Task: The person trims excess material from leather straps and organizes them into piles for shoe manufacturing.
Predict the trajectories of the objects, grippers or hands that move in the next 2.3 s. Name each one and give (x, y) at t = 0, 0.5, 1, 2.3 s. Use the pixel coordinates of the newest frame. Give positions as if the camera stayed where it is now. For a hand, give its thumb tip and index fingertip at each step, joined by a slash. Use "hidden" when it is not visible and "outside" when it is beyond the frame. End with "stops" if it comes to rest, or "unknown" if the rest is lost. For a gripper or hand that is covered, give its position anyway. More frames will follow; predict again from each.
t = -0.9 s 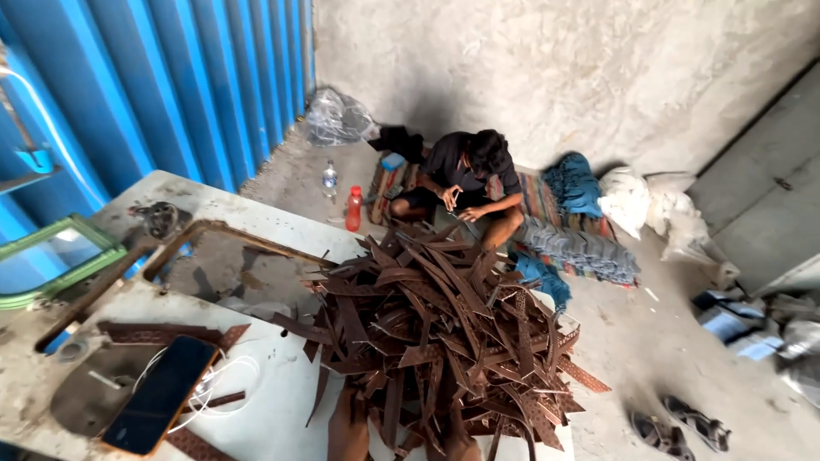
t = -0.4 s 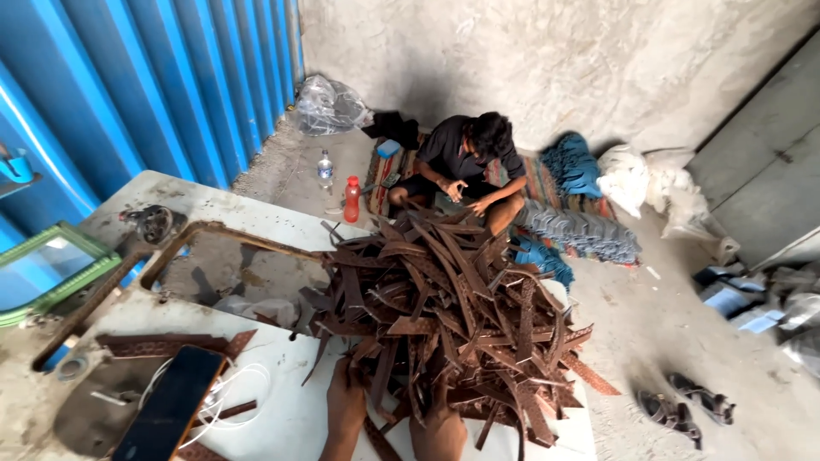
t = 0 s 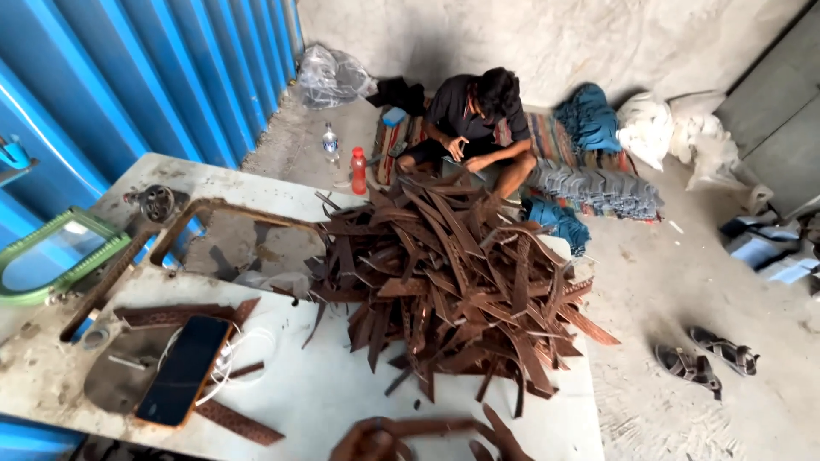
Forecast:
brown leather strap: (423, 428) (461, 435) (438, 443) (459, 443)
left hand: (385, 433)/(389, 427) (435, 439)/(435, 435) (414, 454)/(405, 447) outside
right hand: (476, 442)/(488, 411) outside/(548, 440) outside outside/(493, 449)

